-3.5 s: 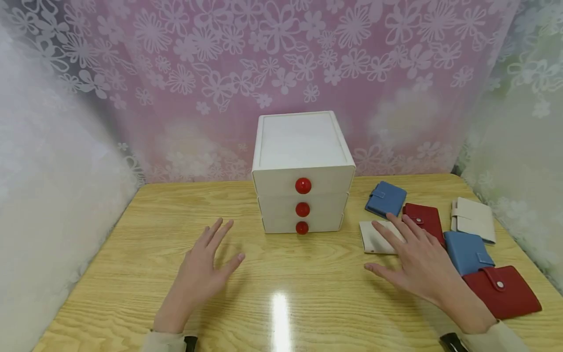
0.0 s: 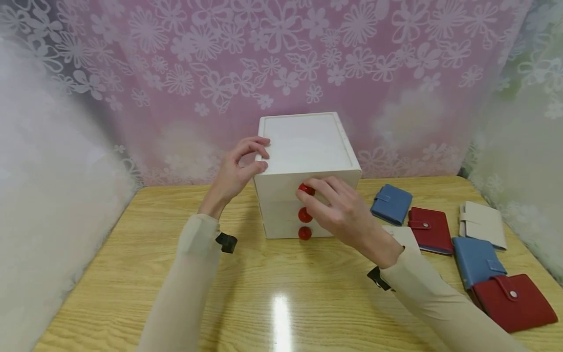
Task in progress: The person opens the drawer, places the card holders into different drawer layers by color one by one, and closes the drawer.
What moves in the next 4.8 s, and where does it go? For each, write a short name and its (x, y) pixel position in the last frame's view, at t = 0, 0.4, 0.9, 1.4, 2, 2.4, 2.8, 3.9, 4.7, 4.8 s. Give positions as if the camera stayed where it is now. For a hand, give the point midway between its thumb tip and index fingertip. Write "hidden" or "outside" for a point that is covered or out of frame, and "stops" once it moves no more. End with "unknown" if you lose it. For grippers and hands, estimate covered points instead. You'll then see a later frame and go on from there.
white top drawer with red knob: (306, 184) (307, 184) (307, 186) (308, 191) (309, 195) (309, 198) (309, 201) (311, 207) stops
right hand: (308, 196) (308, 199) (309, 204) (307, 210) (308, 217) (310, 221) (310, 228) (315, 240) (316, 248) (317, 250)

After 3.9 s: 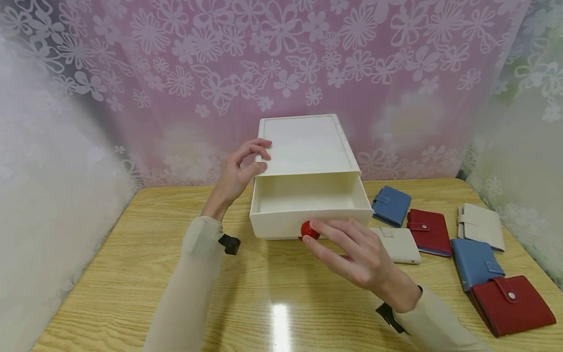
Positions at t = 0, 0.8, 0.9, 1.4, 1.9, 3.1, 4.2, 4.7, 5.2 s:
right hand: (315, 240) (316, 249) (317, 250) (348, 247) (378, 236) (410, 229) (397, 247) (397, 251) (397, 253)

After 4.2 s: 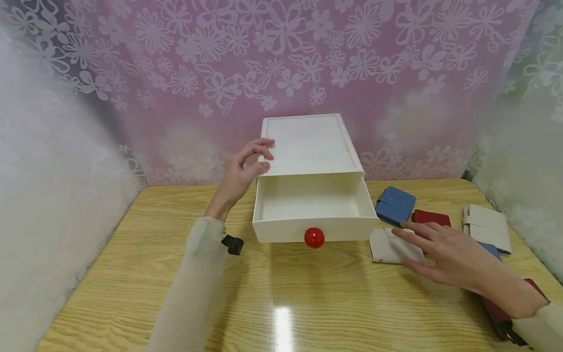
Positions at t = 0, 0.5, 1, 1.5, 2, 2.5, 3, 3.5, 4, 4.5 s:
cream card holder: (396, 246) (396, 246) (395, 246) (395, 241) (398, 239) (401, 236) (404, 235) (403, 239) (405, 232) (412, 227)
right hand: (401, 248) (401, 253) (401, 254) (401, 246) (407, 243) (411, 236) (413, 233) (413, 239) (418, 238) (423, 236)

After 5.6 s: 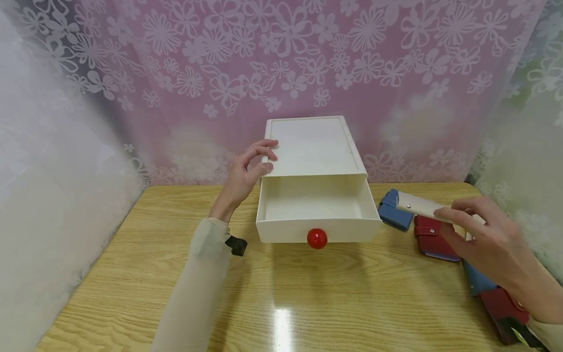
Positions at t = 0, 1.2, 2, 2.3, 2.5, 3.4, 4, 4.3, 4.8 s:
cream card holder: (427, 208) (425, 198) (406, 196) (402, 196) (397, 196) (370, 195) (346, 193) (334, 191) (324, 188)
right hand: (444, 223) (446, 216) (431, 212) (427, 211) (421, 211) (395, 207) (370, 203) (361, 200) (348, 194)

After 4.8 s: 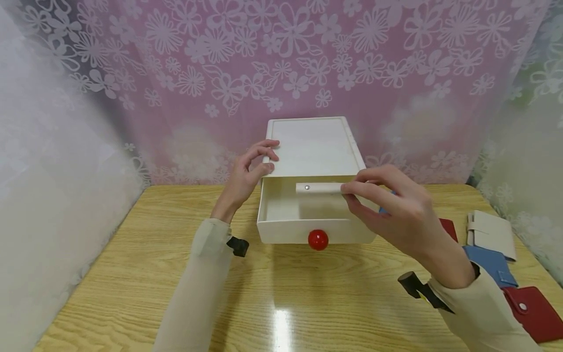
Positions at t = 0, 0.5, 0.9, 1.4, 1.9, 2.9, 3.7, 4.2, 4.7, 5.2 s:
cream card holder: (326, 189) (320, 190) (319, 194) (318, 198) (322, 201) (325, 206) stops
right hand: (350, 195) (343, 193) (341, 193) (343, 197) (345, 198) (348, 194) (392, 182) (418, 172) (437, 167) (449, 169)

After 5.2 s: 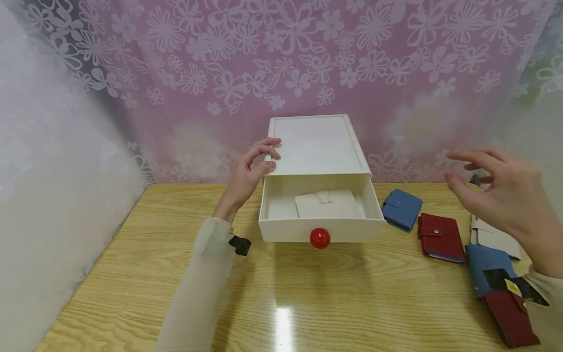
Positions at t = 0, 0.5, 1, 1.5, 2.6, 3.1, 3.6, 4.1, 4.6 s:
cream card holder: (494, 236) (494, 236) (494, 236) (494, 236) (494, 236) (494, 228) (494, 222) (484, 196) (476, 194)
right hand: (453, 168) (456, 173) (459, 183) (465, 191) (471, 207) unknown

